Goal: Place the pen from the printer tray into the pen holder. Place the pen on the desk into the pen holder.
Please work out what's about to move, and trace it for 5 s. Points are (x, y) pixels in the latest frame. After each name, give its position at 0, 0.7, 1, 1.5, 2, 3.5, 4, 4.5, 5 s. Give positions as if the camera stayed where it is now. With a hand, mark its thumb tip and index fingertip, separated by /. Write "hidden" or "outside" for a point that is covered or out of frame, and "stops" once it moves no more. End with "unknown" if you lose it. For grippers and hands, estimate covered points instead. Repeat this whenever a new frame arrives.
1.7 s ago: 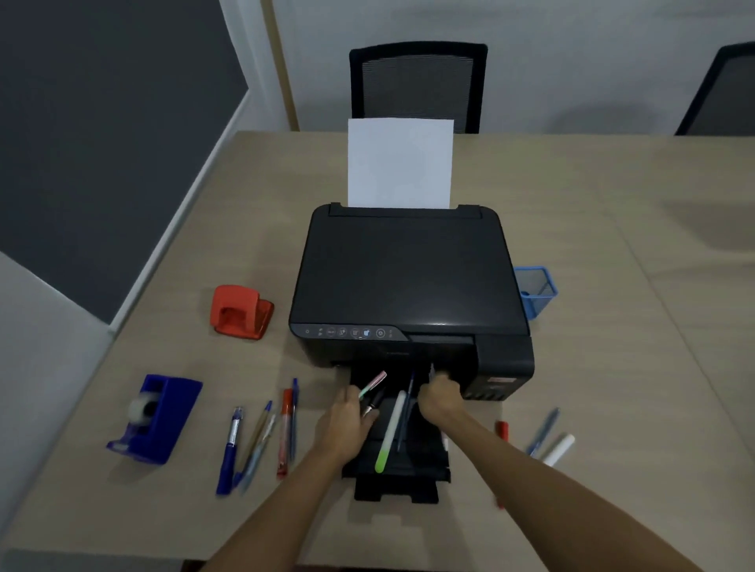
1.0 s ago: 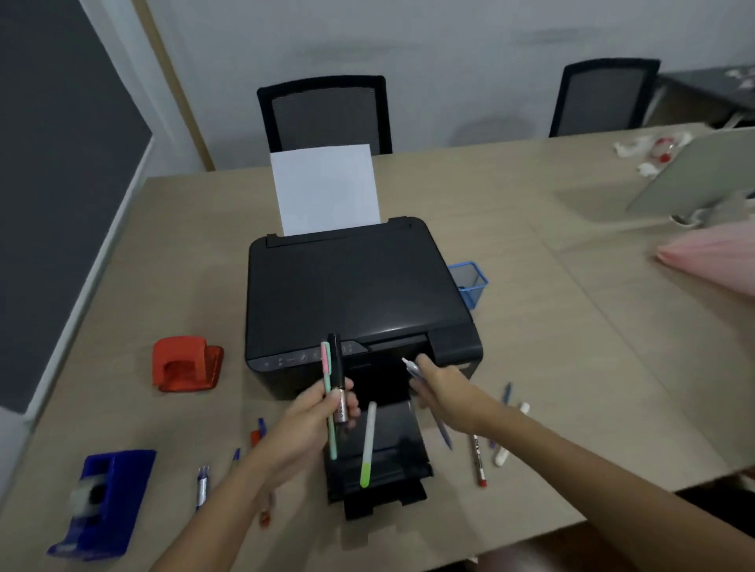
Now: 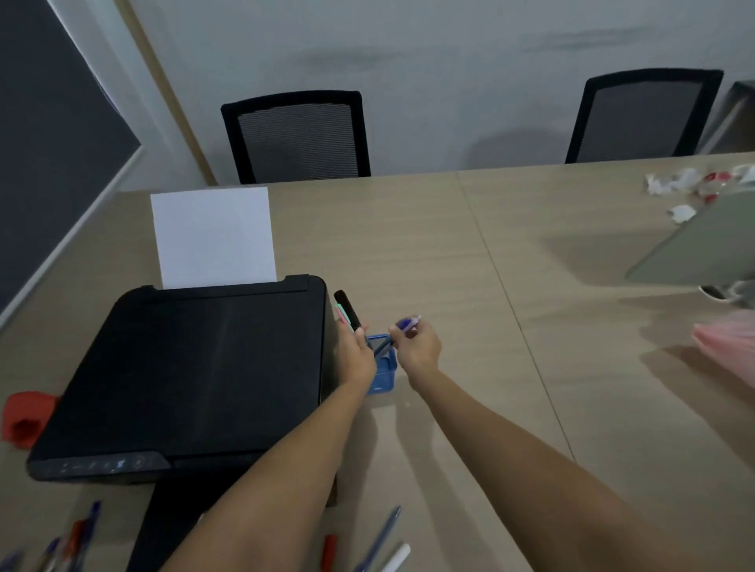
black marker and pastel pen bunch: (350, 323) (371, 345) (370, 361) (370, 361) (370, 361) (370, 361) (370, 361) (370, 361) hidden
white pen with green tip: (185, 571) (185, 571) (185, 571) (185, 571) hidden (185, 567) (203, 556) (286, 355) (339, 351)
slim red-capped marker: (328, 557) (328, 557) (328, 557) (329, 571) (367, 396) (372, 351) stops
white pen: (395, 559) (395, 559) (395, 559) outside (459, 403) (379, 353) (379, 353) (379, 353) hidden
blue ballpoint pen: (379, 540) (379, 540) (379, 540) (379, 540) (379, 540) (372, 548) (387, 563) (429, 397) (394, 346)
left hand: (356, 328)/(353, 323) (363, 353)/(360, 328) (360, 495)/(376, 490) outside/(319, 551) (358, 391)/(364, 362) (176, 554)/(166, 552) outside (256, 361)/(268, 363) (352, 335)/(362, 332)
right hand: (391, 328)/(396, 333) (409, 348)/(422, 333) (426, 509)/(404, 500) outside (467, 396)/(475, 373) (367, 528)/(394, 519) (374, 566)/(386, 569) (424, 402)/(420, 402) (401, 363)/(395, 357)

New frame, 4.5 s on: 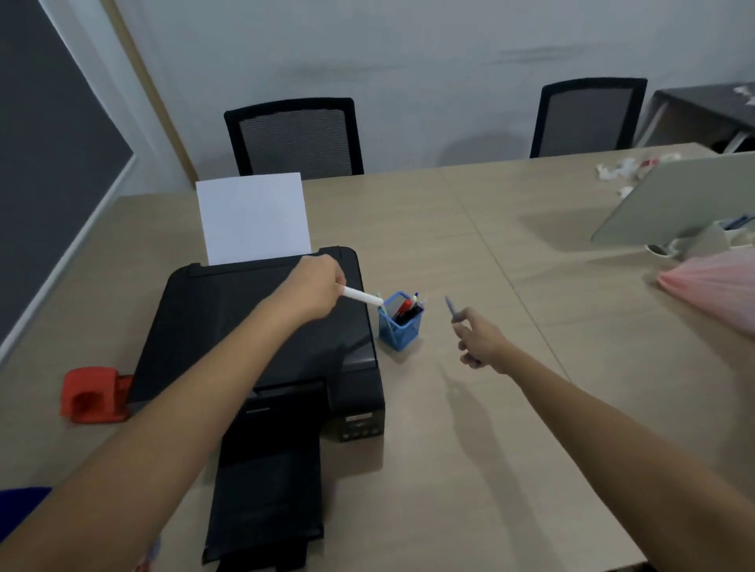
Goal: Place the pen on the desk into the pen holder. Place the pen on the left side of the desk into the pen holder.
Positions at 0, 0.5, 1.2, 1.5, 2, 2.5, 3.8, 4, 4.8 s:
white pen with green tip: (348, 292) (381, 297) (416, 301) stops
blue ballpoint pen: (460, 324) (418, 298) hidden hidden hidden hidden hidden hidden hidden
blue marker and pens bunch: (110, 540) (110, 540) (110, 540) (110, 540) (110, 540) (117, 533) (109, 536) (42, 515) (383, 269)
red marker and blue pen bunch: (163, 504) (163, 504) (163, 504) (163, 504) (163, 504) (156, 509) (129, 473) (93, 429) (454, 247)
left hand: (337, 287)/(343, 292) (389, 285)/(394, 284) (338, 257)/(338, 242) (172, 298)/(174, 287) (70, 526)/(65, 531) (91, 539)/(93, 532) (110, 535)/(119, 543) (68, 497)/(68, 508) (385, 257)/(394, 270)
right hand: (459, 325)/(455, 327) (431, 305)/(424, 303) (416, 252)/(414, 262) (277, 259)/(278, 270) (103, 453)/(107, 465) (165, 497)/(175, 495) (119, 486)/(134, 476) (66, 420)/(89, 430) (453, 227)/(449, 232)

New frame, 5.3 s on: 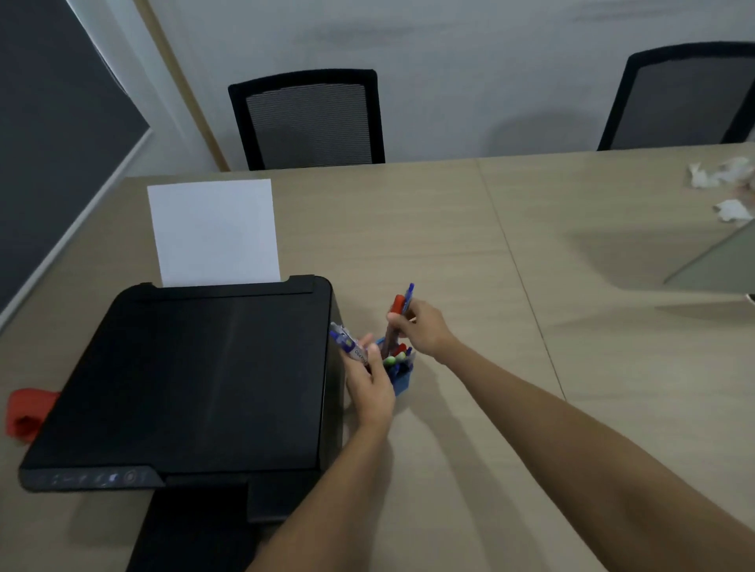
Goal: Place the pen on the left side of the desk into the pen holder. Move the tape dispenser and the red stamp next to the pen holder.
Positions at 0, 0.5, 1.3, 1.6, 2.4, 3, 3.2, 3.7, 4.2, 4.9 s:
blue marker and pens bunch: (355, 350) (367, 348) (392, 354) (394, 355) (381, 342) stops
red marker and blue pen bunch: (398, 322) (421, 341) (399, 331) stops
blue tape dispenser: outside outside outside outside outside outside outside outside (10, 544) (101, 342)
red hole punch: (30, 414) (30, 414) (30, 414) (30, 414) (30, 414) (30, 414) (30, 414) (30, 414) (6, 444) (126, 270)
blue mesh pen holder: (396, 372) (406, 374) (406, 377) (407, 378) (394, 361) (385, 352) stops
left hand: (371, 346)/(363, 334) (383, 338)/(375, 336) (388, 334)/(396, 347) (399, 339)/(394, 343) (369, 335)/(391, 344) (163, 291)/(199, 282) outside/(18, 350) outside outside outside
right hand: (389, 315)/(396, 320) (412, 338)/(415, 342) (436, 336)/(411, 345) (438, 342)/(411, 352) (427, 322)/(410, 333) (306, 265)/(302, 276) (155, 297)/(168, 306) outside (20, 434)/(25, 430) (132, 261)/(150, 254)

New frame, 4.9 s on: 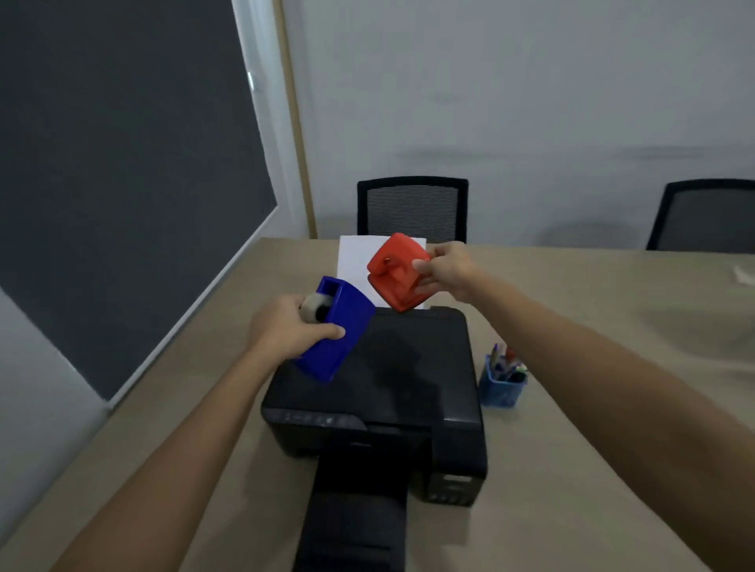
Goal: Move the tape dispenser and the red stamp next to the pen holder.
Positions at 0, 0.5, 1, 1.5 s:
blue tape dispenser: (332, 328) (569, 422) (538, 461) (535, 465)
red hole punch: (401, 272) (618, 346) (578, 403) (568, 410)
left hand: (347, 332)/(324, 319) (608, 429)/(565, 405) (562, 462)/(528, 440) (567, 466)/(521, 443)
right hand: (411, 267)/(416, 265) (631, 343)/(645, 340) (585, 404)/(594, 403) (576, 416)/(588, 422)

